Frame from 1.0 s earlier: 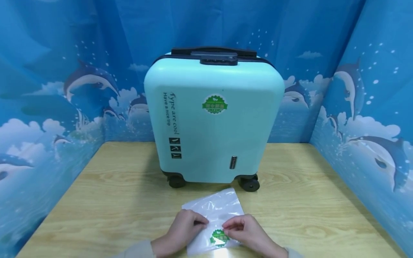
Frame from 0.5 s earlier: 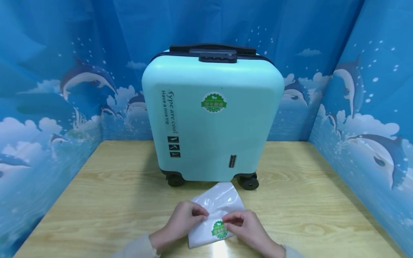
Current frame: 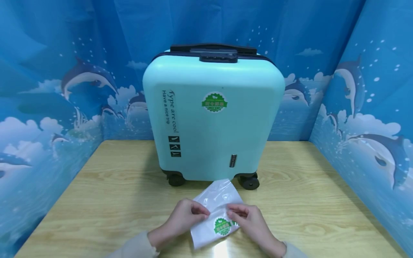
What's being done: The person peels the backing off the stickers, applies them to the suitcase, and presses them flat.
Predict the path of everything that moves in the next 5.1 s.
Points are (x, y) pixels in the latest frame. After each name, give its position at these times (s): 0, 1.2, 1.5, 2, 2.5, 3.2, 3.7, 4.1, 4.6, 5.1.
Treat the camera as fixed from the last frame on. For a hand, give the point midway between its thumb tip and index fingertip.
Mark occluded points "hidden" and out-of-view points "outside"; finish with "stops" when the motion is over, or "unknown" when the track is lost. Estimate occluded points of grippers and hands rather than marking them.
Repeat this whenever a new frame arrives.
left hand: (207, 217) (211, 213) (210, 211) (211, 207) (211, 231) (209, 228) (208, 221) stops
right hand: (225, 212) (217, 226) (217, 230) (216, 229) (217, 228) (218, 226) stops

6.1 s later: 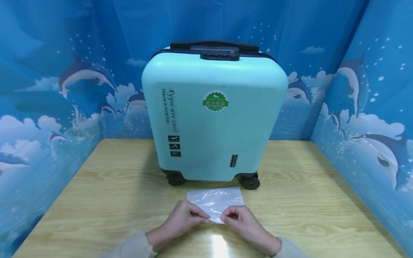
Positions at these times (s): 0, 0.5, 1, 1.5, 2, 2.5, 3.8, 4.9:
round green sticker: hidden hidden hidden hidden (223, 223) (223, 220) (229, 189) (220, 169)
left hand: (208, 222) (209, 224) (207, 224) (207, 223) (208, 228) (208, 229) (204, 222) (214, 168)
right hand: (220, 219) (221, 221) (221, 225) (220, 226) (222, 226) (223, 221) (236, 183) (227, 170)

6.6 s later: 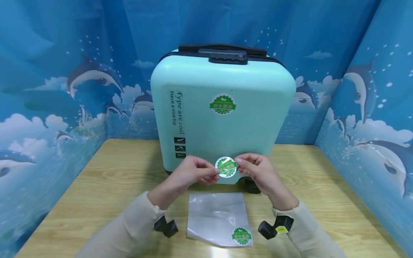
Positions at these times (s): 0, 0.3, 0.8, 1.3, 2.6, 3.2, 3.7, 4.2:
round green sticker: (226, 167) (225, 167) (223, 157) (219, 141) (220, 127) stops
left hand: (219, 173) (217, 172) (214, 160) (210, 141) (211, 126) stops
right hand: (235, 162) (233, 163) (232, 157) (229, 143) (229, 130) stops

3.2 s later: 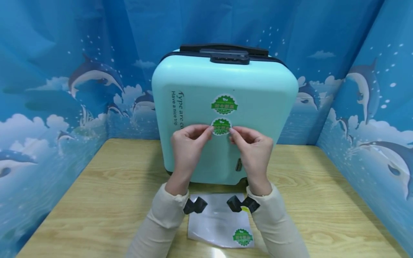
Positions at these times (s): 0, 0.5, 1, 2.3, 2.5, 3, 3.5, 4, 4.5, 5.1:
left hand: (213, 126) (211, 126) (210, 126) (227, 120) (228, 120) (231, 125) (232, 133) (229, 144) (231, 162) (238, 187)
right hand: (230, 128) (231, 128) (231, 127) (231, 128) (232, 129) (240, 132) (241, 149) (245, 177) (253, 197) (253, 210)

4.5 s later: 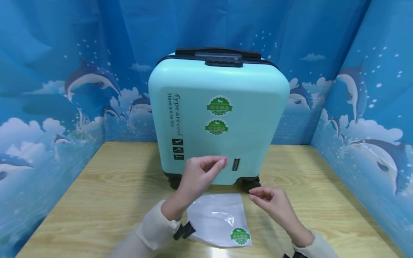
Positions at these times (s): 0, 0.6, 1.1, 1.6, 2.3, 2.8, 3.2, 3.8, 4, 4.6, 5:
white glossy backing sheet: (217, 219) (217, 219) (217, 219) (217, 219) (218, 218) (217, 216) (217, 216) (213, 216) (212, 216) (214, 211) (215, 210)
round green sticker: (240, 236) (240, 236) (240, 236) (240, 236) (241, 235) (240, 233) (239, 231) (236, 228) (236, 227) (236, 217) (235, 214)
left hand: (226, 162) (234, 187) (235, 209) (237, 227) (241, 239) (241, 237) (240, 234) (238, 232) (238, 231) (238, 221) (237, 218)
right hand: (249, 196) (249, 208) (253, 214) (254, 226) (253, 232) (250, 232) (248, 229) (244, 227) (244, 226) (239, 220) (237, 217)

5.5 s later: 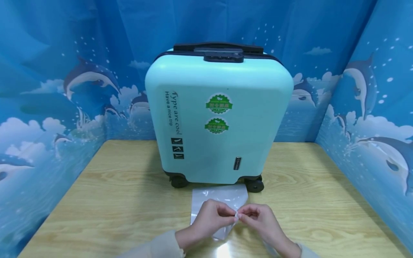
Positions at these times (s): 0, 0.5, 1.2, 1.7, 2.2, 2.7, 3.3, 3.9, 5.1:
white glossy backing sheet: (218, 211) (218, 210) (218, 210) (212, 212) (210, 214) (207, 219) stops
round green sticker: (235, 214) (235, 214) (231, 214) (227, 216) (224, 214) (221, 206) (219, 193) (222, 185) (225, 178)
left hand: (237, 218) (237, 219) (230, 217) (225, 213) (220, 208) (216, 201) (215, 188) (217, 180) (220, 177)
right hand: (237, 216) (237, 216) (240, 218) (242, 219) (242, 221) (243, 220) (245, 221) (239, 206) (230, 182)

